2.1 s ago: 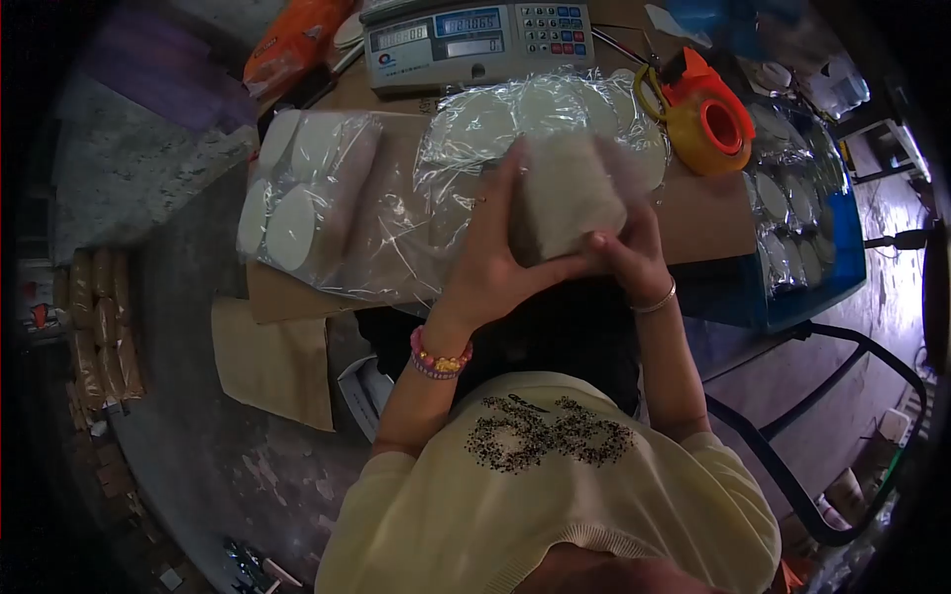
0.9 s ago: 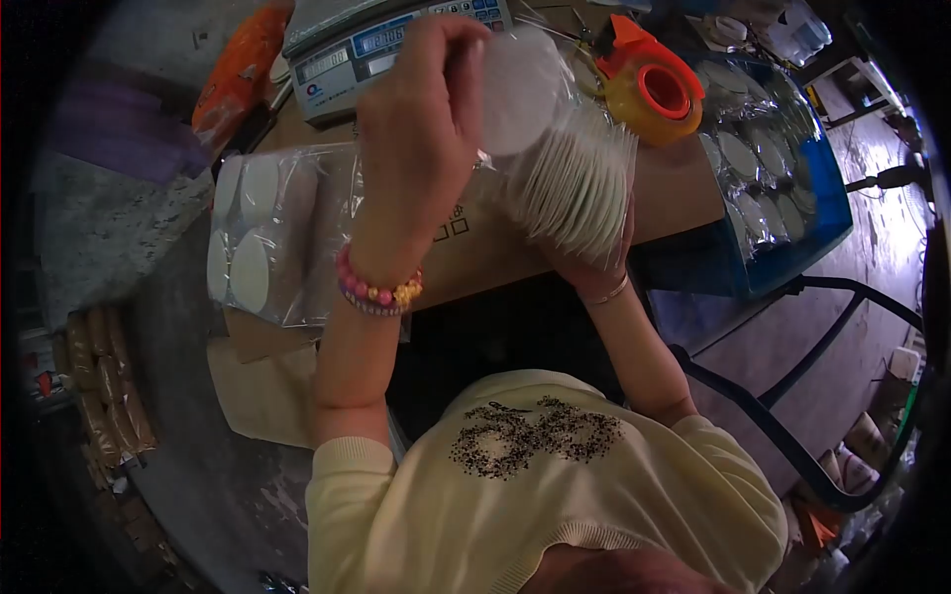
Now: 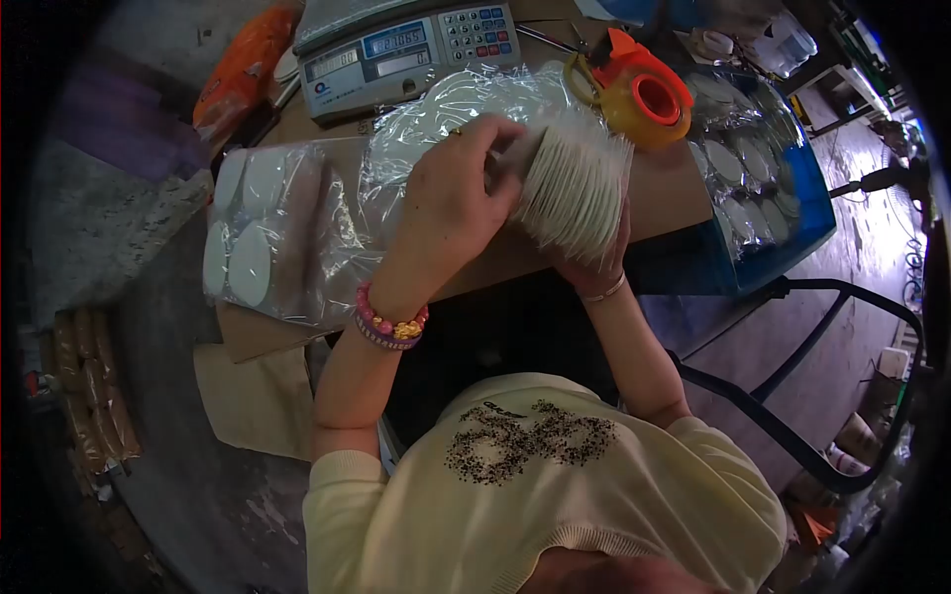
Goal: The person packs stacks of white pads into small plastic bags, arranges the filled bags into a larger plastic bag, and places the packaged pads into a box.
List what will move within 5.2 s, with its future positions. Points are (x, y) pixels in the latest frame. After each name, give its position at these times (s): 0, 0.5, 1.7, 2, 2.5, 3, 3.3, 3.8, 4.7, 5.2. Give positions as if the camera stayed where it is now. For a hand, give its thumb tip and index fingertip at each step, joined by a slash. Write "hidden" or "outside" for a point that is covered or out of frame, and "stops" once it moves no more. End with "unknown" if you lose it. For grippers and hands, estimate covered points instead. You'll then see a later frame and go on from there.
stack of wrapped white pads: (574, 189) (496, 205) outside outside outside outside stops
stack of wrapped white pads: (446, 111) (446, 111) (446, 111) (446, 111) (446, 111) (446, 111) (446, 111) (463, 108) (400, 110) (479, 111)
single wrapped white pad: (475, 92) (475, 92) (475, 92) (475, 92) (475, 92) (475, 92) (439, 75) (436, 108) hidden hidden
left hand: (517, 164)/(516, 131) (512, 269)/(439, 158) (482, 238)/(479, 199) (487, 241)/(483, 208) (490, 236)/(489, 206) (435, 151)/(414, 112) (427, 95)/(406, 79) (437, 138)/(402, 108) (389, 119)/(363, 112) (472, 130)/(441, 107)
right hand: (612, 172)/(560, 149) (500, 256)/(529, 133) outside outside outside outside (572, 169)/(568, 137) (509, 180)/(503, 127) (510, 178)/(511, 134) (526, 162)/(531, 123)

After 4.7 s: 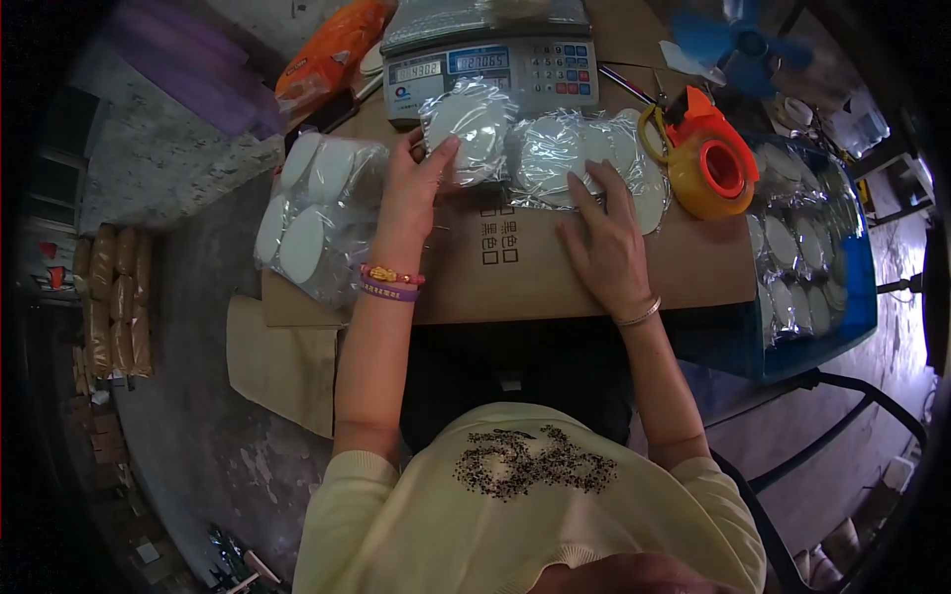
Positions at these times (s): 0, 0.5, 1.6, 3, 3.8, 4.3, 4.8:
stack of wrapped white pads: (471, 134) (544, 153) (553, 242) (572, 252) (638, 243) (603, 259) (664, 279)
single wrapped white pad: hidden hidden (549, 168) (549, 168) (541, 166) (547, 233) hidden
left hand: (459, 140)/(437, 127) (538, 167)/(513, 137) (531, 265)/(505, 184) (555, 282)/(550, 207) (514, 159)/(483, 124) (528, 183)/(515, 184) (618, 176)/(591, 156)
right hand: (563, 223)/(573, 179) (582, 210)/(593, 173) (566, 268)/(572, 219) (552, 286)/(596, 200) (661, 261)/(648, 216) (604, 282)/(614, 220) (687, 306)/(679, 263)

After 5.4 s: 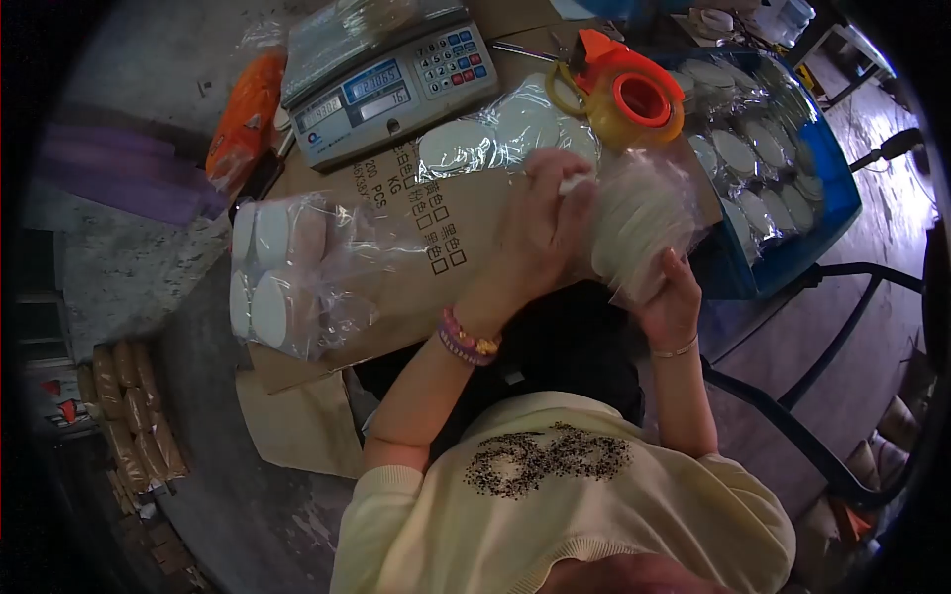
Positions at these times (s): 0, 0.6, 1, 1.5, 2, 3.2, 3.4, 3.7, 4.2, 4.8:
stack of wrapped white pads: (643, 227) (657, 295) (644, 297) (640, 291) (656, 289) (472, 257) (463, 243) (465, 241) (440, 223) (453, 228)
single wrapped white pad: (453, 148) (453, 148) (470, 144) (547, 253) hidden hidden hidden hidden hidden hidden
single wrapped white pad: (574, 153) (603, 226) hidden hidden hidden hidden hidden hidden hidden hidden
left hand: (598, 200)/(572, 160) (559, 268)/(599, 254) (510, 183)/(485, 136) (535, 279)/(539, 257) (528, 135)/(528, 126) (503, 284)/(414, 189) (513, 264)/(412, 177) (519, 269)/(416, 180) (513, 252)/(397, 169) (507, 268)/(440, 174)
right hand: (668, 256)/(650, 219) (684, 313)/(655, 285) (681, 319)/(652, 288) (681, 322)/(644, 270) (694, 315)/(664, 280) (515, 289)/(511, 184) (491, 277)/(531, 127) (494, 268)/(533, 122) (472, 272)/(501, 126) (486, 269)/(506, 145)

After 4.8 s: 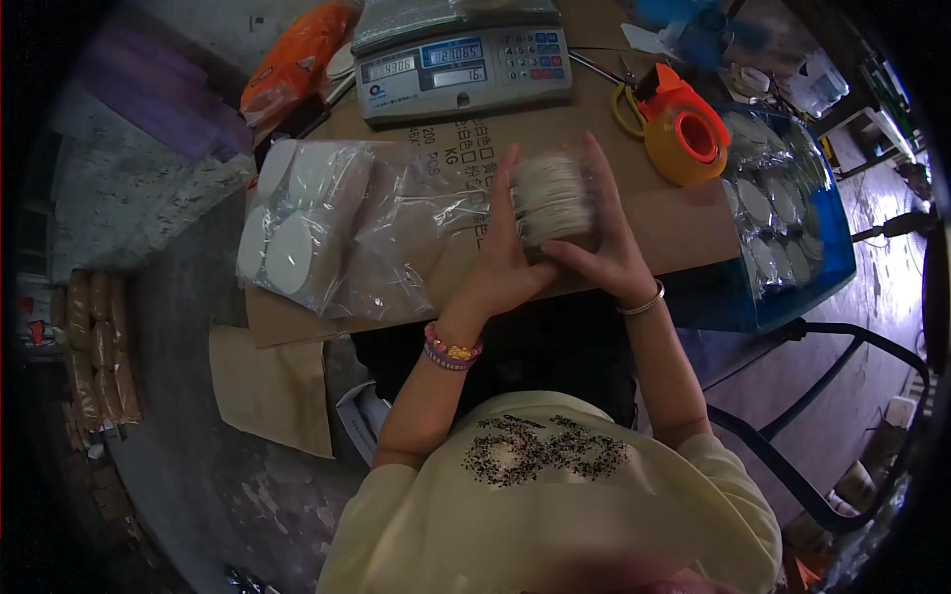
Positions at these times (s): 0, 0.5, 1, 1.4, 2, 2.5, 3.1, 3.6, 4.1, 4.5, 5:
stack of wrapped white pads: outside outside outside outside outside outside outside outside (457, 14) (462, 272) (378, 240)
stack of wrapped white pads: (551, 200) (579, 206) (561, 208) (473, 256) (378, 253) (377, 186) (333, 195) (327, 189) stops
large clear plastic bag of pads: (342, 227) (342, 227) (342, 227) (320, 234) (286, 262) (292, 256) (316, 227) (300, 217) (307, 227) (289, 243) (261, 254)
left hand: (561, 256)/(520, 154) (557, 244)/(535, 134) (493, 258)/(469, 171) (383, 256)/(388, 246) (434, 304)/(427, 293) (463, 313)/(456, 298) (249, 275)/(229, 259) (346, 290)/(314, 252) (400, 272)/(399, 251) (367, 263)/(358, 244) (357, 268)/(335, 248)
right hand: (546, 252)/(587, 144) (585, 259)/(613, 148) (575, 207)/(562, 133) (524, 218)/(499, 205) (400, 215)/(405, 207) (401, 187)/(424, 160) (388, 212)/(388, 189) outside (483, 6)/(483, 4) (447, 257)/(446, 224) (365, 215)/(356, 189)

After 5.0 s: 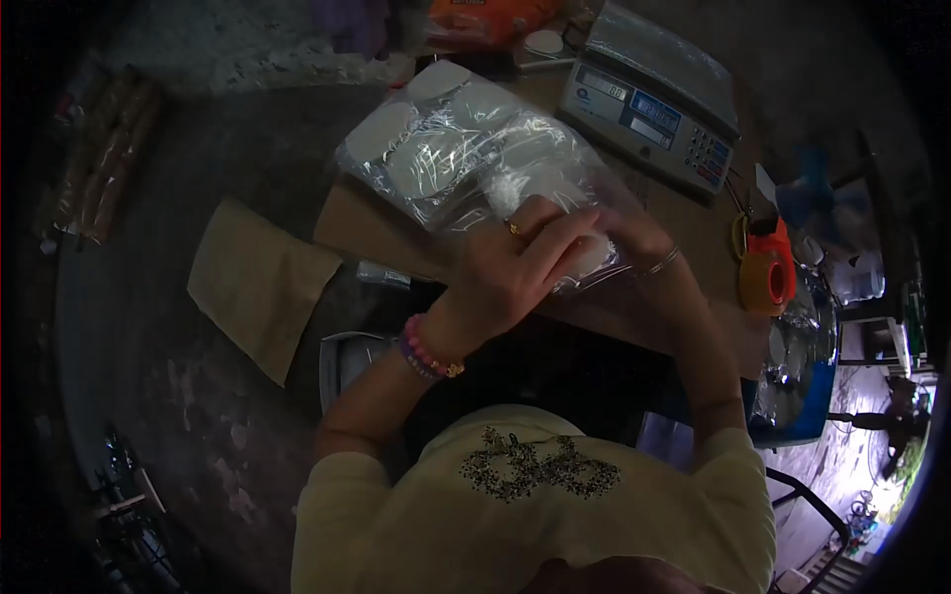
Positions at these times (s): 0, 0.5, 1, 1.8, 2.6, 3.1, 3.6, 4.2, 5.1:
stack of wrapped white pads: (557, 223) (537, 202) (516, 199) (494, 227) (491, 233) (481, 236) (483, 235) hidden hidden
stack of wrapped white pads: (538, 148) (538, 148) (538, 148) (538, 148) (554, 168) (550, 167) (547, 165) hidden hidden
large clear plastic bag of pads: (473, 160) (459, 166) (466, 166) (491, 181) (494, 189) (496, 191) (481, 186) (577, 273) (598, 287)
left hand: (576, 242)/(589, 216) (556, 286)/(542, 290) (578, 296)/(563, 298) (570, 335)/(557, 337) (532, 240)/(569, 180) (564, 319)/(574, 267) (434, 154)/(439, 147) (529, 390)/(552, 363) (572, 289)/(503, 189)
right hand: (580, 199)/(559, 168) (544, 215)/(562, 168) (529, 234)/(540, 185) (537, 257)/(538, 241) (566, 250)/(555, 225) (631, 257)/(641, 218) (549, 227)/(541, 192) (500, 178)/(529, 184) (516, 211)/(528, 205)

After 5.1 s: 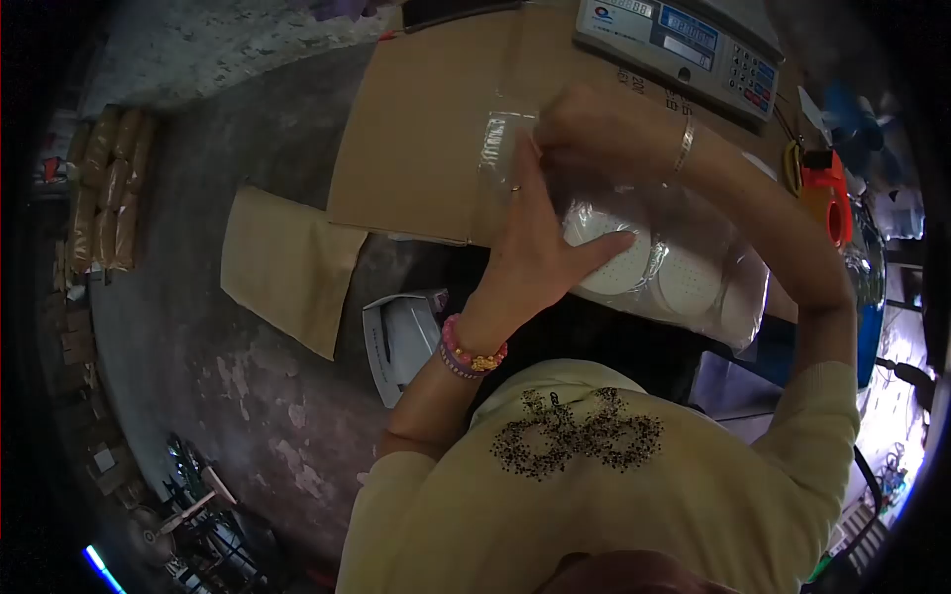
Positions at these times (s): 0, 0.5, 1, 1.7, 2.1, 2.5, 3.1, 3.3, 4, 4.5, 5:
large clear plastic bag of pads: (654, 238) (665, 217) (668, 213) (666, 175) (653, 158) (619, 161) (621, 169) (628, 172) (687, 167) (650, 172) (535, 252)
orange tape dispenser: (828, 200) (828, 200) (828, 200) (828, 200) (818, 204) (757, 35) (858, 134) (814, 199) (830, 250) stops
left hand: (625, 244)/(529, 132) (510, 187)/(498, 130) (505, 115)/(532, 109) (670, 174)/(639, 94) (671, 174)/(641, 97) (666, 171)/(628, 97) (660, 166)/(628, 101) (631, 176)/(625, 135) (724, 298)/(735, 198) (599, 89)/(557, 58) (481, 286)/(437, 248)
right hand: (548, 155)/(562, 146) (571, 222)/(585, 205) (563, 195)/(567, 180) (680, 52)/(664, 26) (831, 222)/(835, 206) (781, 38)/outside (850, 93)/(801, 38) (825, 167)/(771, 126) (838, 252)/(846, 240) (813, 294)/(828, 256) (641, 273)/(654, 212)

